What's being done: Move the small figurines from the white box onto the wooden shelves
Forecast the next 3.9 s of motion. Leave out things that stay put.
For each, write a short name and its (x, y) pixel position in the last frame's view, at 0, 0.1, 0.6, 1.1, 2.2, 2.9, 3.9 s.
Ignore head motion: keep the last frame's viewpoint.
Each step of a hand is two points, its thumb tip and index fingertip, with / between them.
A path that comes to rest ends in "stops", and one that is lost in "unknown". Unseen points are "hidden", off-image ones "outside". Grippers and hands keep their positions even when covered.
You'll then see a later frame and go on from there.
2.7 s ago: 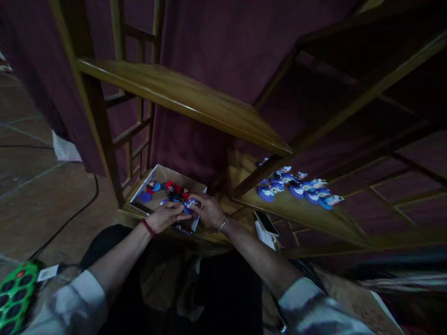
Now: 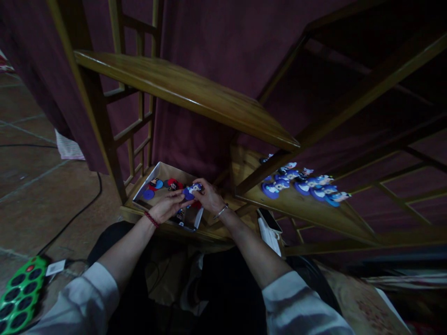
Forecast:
right hand: (194, 192)/(192, 184) (194, 192)/(193, 184) (194, 189)/(193, 180) (194, 191)/(192, 181) (192, 192)/(190, 185) (192, 193)/(190, 187) (189, 201)/(186, 196)

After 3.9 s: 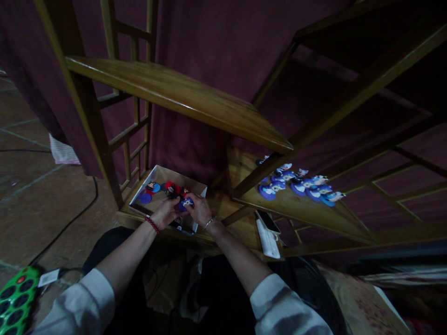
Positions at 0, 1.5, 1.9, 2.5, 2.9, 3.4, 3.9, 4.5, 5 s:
white duck figurine with purple base: (186, 202) hidden hidden (185, 202) (188, 195) (190, 193) (190, 192) (190, 192) (189, 196)
right hand: (187, 205)/(183, 199) (183, 209)/(179, 206) (185, 209)/(179, 209) (188, 202)/(183, 200) (190, 197)/(187, 192) (191, 194)/(187, 188) (191, 194)/(189, 188) (191, 194)/(189, 188) (190, 197)/(186, 193)

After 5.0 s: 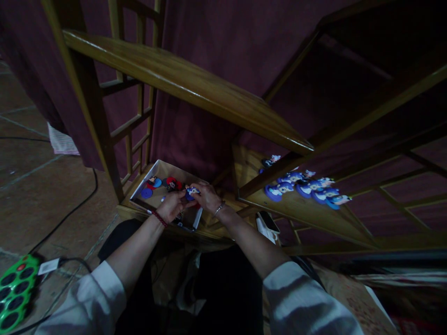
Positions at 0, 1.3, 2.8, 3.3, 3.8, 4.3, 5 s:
white duck figurine with purple base: (191, 193) (186, 196) (191, 199) (198, 218) (233, 249) (297, 266) (334, 224)
right hand: (192, 194)/(188, 190) (188, 198)/(183, 195) (192, 202)/(188, 194) (201, 220)/(196, 209) (233, 248)/(230, 231) (297, 266)/(295, 245) (342, 230)/(339, 210)

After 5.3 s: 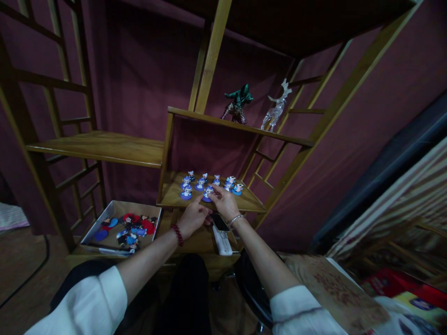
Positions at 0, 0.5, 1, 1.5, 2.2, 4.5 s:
right hand: (209, 194)/(208, 186) (206, 193)/(205, 185) (206, 194)/(203, 185) (206, 195)/(203, 186) (204, 196)/(204, 188) (147, 236)/(144, 232)

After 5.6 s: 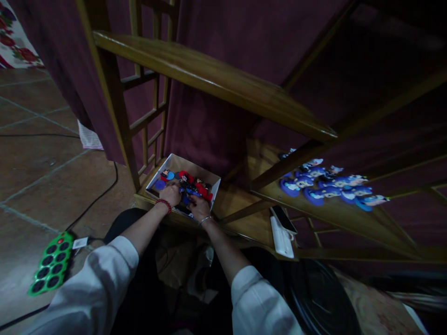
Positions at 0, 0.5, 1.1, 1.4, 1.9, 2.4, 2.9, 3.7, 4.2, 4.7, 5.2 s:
left hand: (179, 193)/(180, 188) (176, 190)/(179, 183) (177, 189)/(179, 185) (178, 189)/(180, 186) (177, 188)/(178, 185) (177, 183)/(177, 181) (178, 184)/(178, 182) (178, 185)/(180, 181) (178, 186)/(181, 182) (178, 188)/(180, 185) (177, 190)/(179, 187)

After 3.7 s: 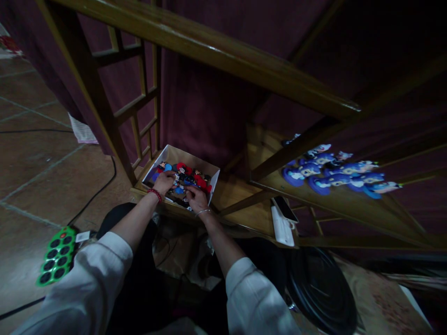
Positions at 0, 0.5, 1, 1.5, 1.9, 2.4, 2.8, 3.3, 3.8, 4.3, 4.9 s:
small white and blue cartoon figurine: hidden hidden hidden hidden hidden hidden (186, 186) (186, 185) (190, 184) (199, 185) (193, 193)
left hand: (176, 177)/(178, 174) (176, 178)/(179, 174) (176, 180)/(178, 177) (174, 183)/(177, 179) (175, 183)/(179, 180) (180, 190)/(186, 185) (186, 190)/(186, 188) (187, 186)/(187, 186) (186, 185)/(188, 187) (177, 185)/(180, 184) (182, 183)/(187, 178)
right hand: (188, 192)/(183, 188) (188, 192)/(183, 188) (187, 194)/(181, 189) (184, 196)/(179, 191) (187, 191)/(184, 189) (189, 188)/(187, 187) (191, 188)/(190, 183) (189, 189)/(190, 182) (189, 188)/(191, 183) (198, 187)/(200, 181) (191, 196)/(192, 189)

